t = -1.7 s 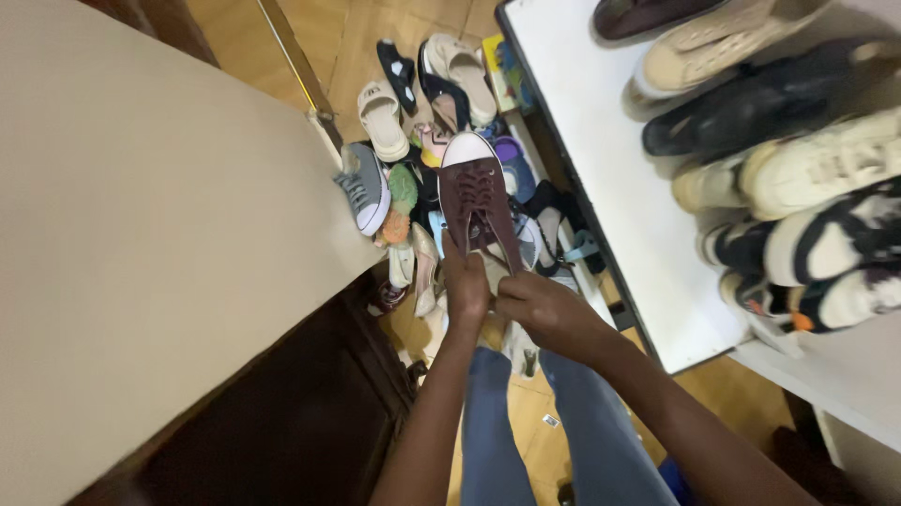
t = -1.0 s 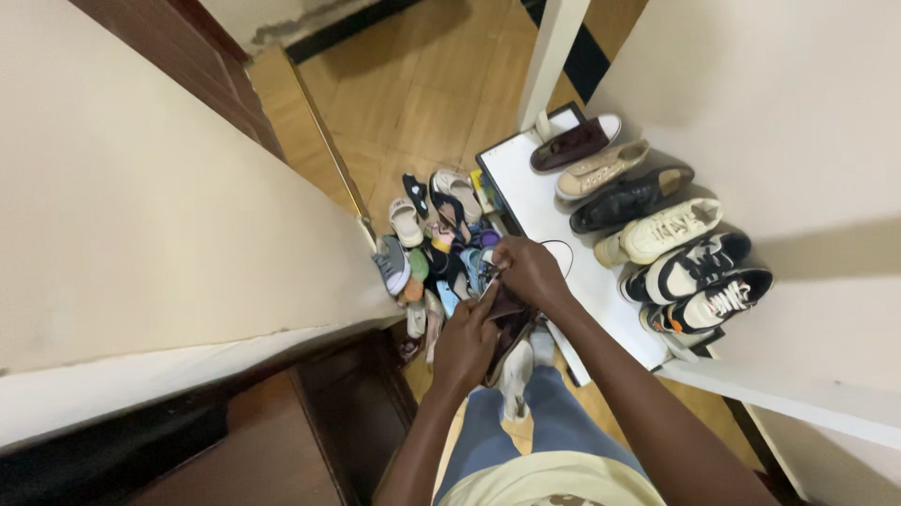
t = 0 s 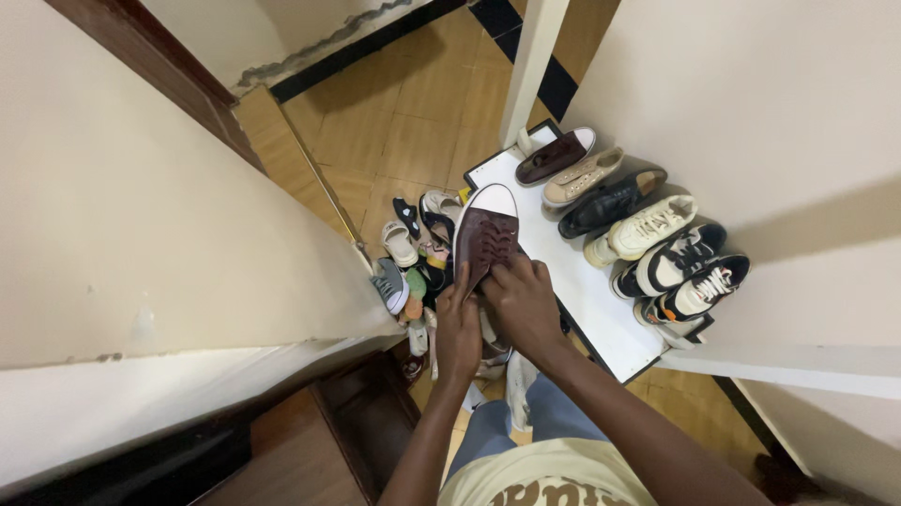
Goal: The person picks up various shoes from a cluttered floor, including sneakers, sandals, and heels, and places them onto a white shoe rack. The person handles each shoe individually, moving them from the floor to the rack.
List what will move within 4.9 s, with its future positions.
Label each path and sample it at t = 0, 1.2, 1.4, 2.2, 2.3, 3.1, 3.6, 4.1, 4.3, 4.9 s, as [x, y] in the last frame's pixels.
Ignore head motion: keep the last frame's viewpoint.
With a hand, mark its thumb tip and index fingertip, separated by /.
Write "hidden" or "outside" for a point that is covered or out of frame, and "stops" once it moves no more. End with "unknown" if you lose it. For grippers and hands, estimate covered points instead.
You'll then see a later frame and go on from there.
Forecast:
maroon canvas sneaker: [486, 253] [554, 261] [549, 229] [549, 148] [551, 151] [549, 155] [552, 154] [547, 157] [546, 164] [546, 164]
left hand: [467, 299]/[463, 264] [534, 201]/[546, 203] [530, 160]/[531, 143] [511, 152]/[507, 151] [511, 153]/[507, 152] [507, 153]/[501, 154] [510, 145]/[497, 150] [507, 146]/[505, 154] [506, 143]/[498, 151] [465, 259]/[473, 263]
right hand: [488, 297]/[486, 283] [625, 235]/[611, 235] [604, 234]/[592, 234] [523, 153]/[530, 158] [521, 156]/[529, 164] [521, 161]/[517, 167] [517, 162]/[515, 167] [519, 163]/[514, 167] [518, 165]/[514, 169] [485, 228]/[482, 232]

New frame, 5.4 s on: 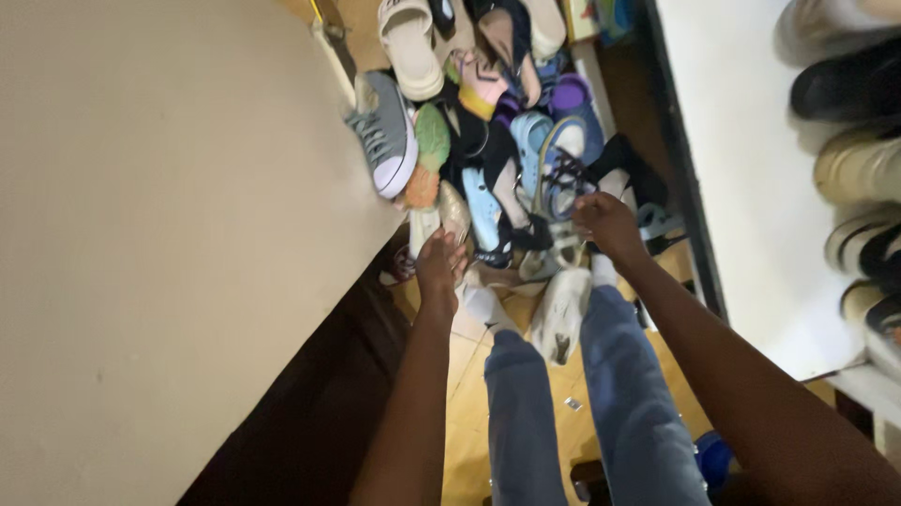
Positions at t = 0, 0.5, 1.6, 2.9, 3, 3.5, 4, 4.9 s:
gray canvas sneaker: [383, 134] [382, 133] [641, 201] [822, 228] [889, 255] outside outside outside
left hand: [437, 236]/[443, 229] [375, 181]/[399, 170] [498, 210]/[481, 168] [724, 262]/[714, 189] [739, 287]/[782, 196] [831, 257]/[886, 215] outside outside
right hand: [576, 207]/[574, 204] [477, 212]/[472, 212] [718, 213]/[719, 160] [816, 281]/[814, 230] outside outside/[890, 272] [894, 277]/[860, 208] outside

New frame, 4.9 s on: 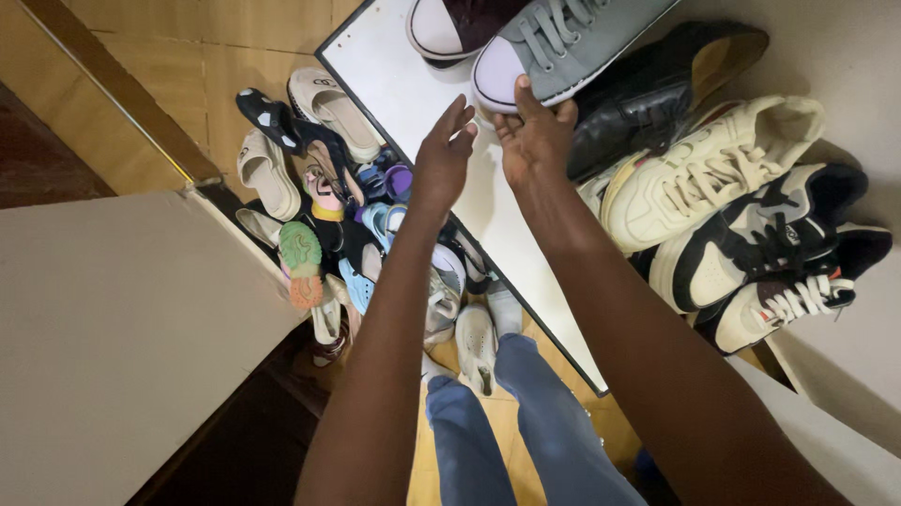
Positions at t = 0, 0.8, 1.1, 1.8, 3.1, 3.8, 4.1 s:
gray canvas sneaker: [570, 42] [508, 61] [531, 68] [569, 51] [533, 45] [551, 76] [551, 82]
left hand: [474, 126]/[458, 97] [341, 83]/[357, 57] [363, 78]/[385, 55] [494, 89]/[469, 62] [460, 162]/[436, 138] [481, 107]/[465, 100] [484, 97]/[471, 90]
right hand: [524, 83]/[548, 83] [523, 106]/[535, 63] [656, 4]/outside outside outside/[583, 5] [570, 63]/[598, 19] [571, 68]/[604, 22]

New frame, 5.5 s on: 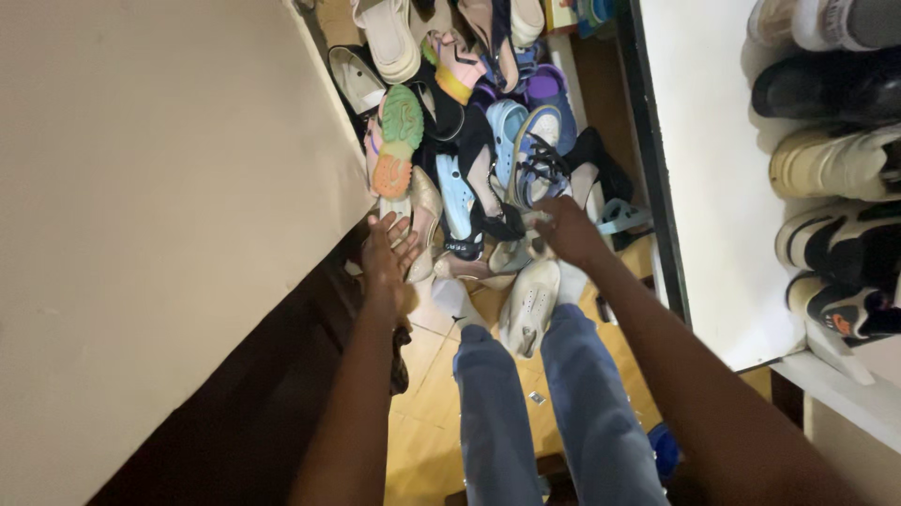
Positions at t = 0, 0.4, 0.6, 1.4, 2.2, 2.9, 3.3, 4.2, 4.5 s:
gray canvas sneaker: [518, 246] [518, 246] [518, 246] [518, 246] [518, 246] [518, 246] [518, 246] [649, 344] [858, 499]
blue and white child's sneaker: [536, 157] [536, 157] [539, 163] [437, 150] [408, 120] stops
white velcro child's sneaker: hidden hidden hidden [527, 212] [513, 210] [473, 137] [483, 144] stops
left hand: [371, 220]/[395, 216] [405, 231]/[422, 228] [412, 232]/[426, 229] [430, 178]/[415, 171] [441, 227]/[443, 220] [457, 221]/[461, 213] [461, 229]/[464, 223] [506, 285]/[509, 277] [567, 316]/[540, 293]
right hand: [533, 224]/[536, 207] [534, 249]/[527, 218] [512, 231]/[520, 210] [511, 231]/[507, 220] [527, 221]/[525, 215] [509, 164]/[498, 156] [550, 242]/[551, 242] [582, 275]/[607, 262] [697, 359]/[723, 331]

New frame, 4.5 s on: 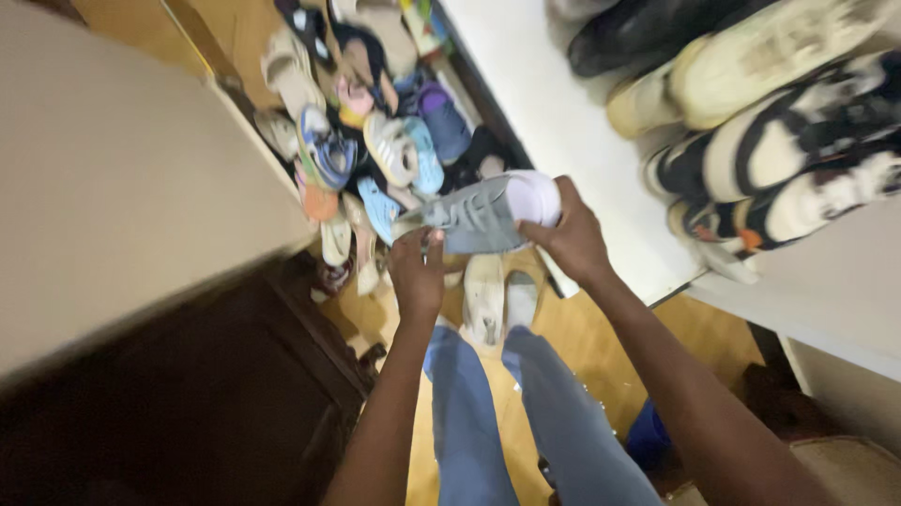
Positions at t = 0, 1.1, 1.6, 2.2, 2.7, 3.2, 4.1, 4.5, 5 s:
gray canvas sneaker: [479, 215] hidden outside outside outside outside outside outside outside
left hand: [440, 240]/[418, 230] [641, 48]/outside outside outside outside outside outside outside outside
right hand: [517, 227]/[539, 201] [544, 205]/[553, 138] outside outside outside outside outside outside outside

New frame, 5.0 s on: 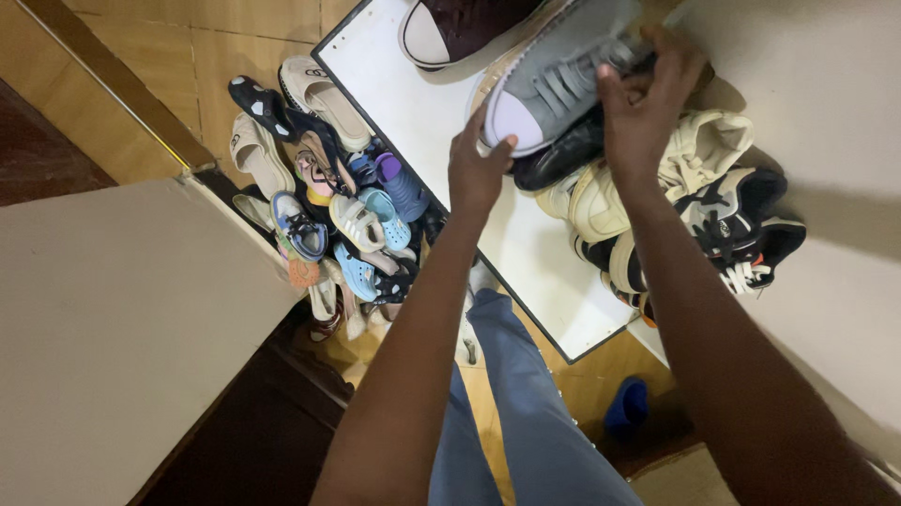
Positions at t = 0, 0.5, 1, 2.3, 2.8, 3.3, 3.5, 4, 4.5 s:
gray canvas sneaker: [570, 73] [565, 68] [579, 67] [540, 67] [542, 75] hidden hidden hidden hidden
left hand: [513, 138]/[483, 105] [522, 139]/[474, 92] [524, 140]/[484, 84] [500, 138]/[470, 98] [392, 246]/[385, 227] [289, 352]/[288, 339] [299, 366]/[302, 352] [371, 364]/[374, 350] [475, 406]/[475, 395]
right hand: [597, 77]/[653, 30] [568, 65]/[614, 52] [585, 61]/[607, 56] [520, 111]/[529, 91] [456, 188]/[497, 164] [402, 278]/[401, 275] [422, 285]/[418, 285] [457, 313]/[452, 309] [548, 385]/[547, 381]

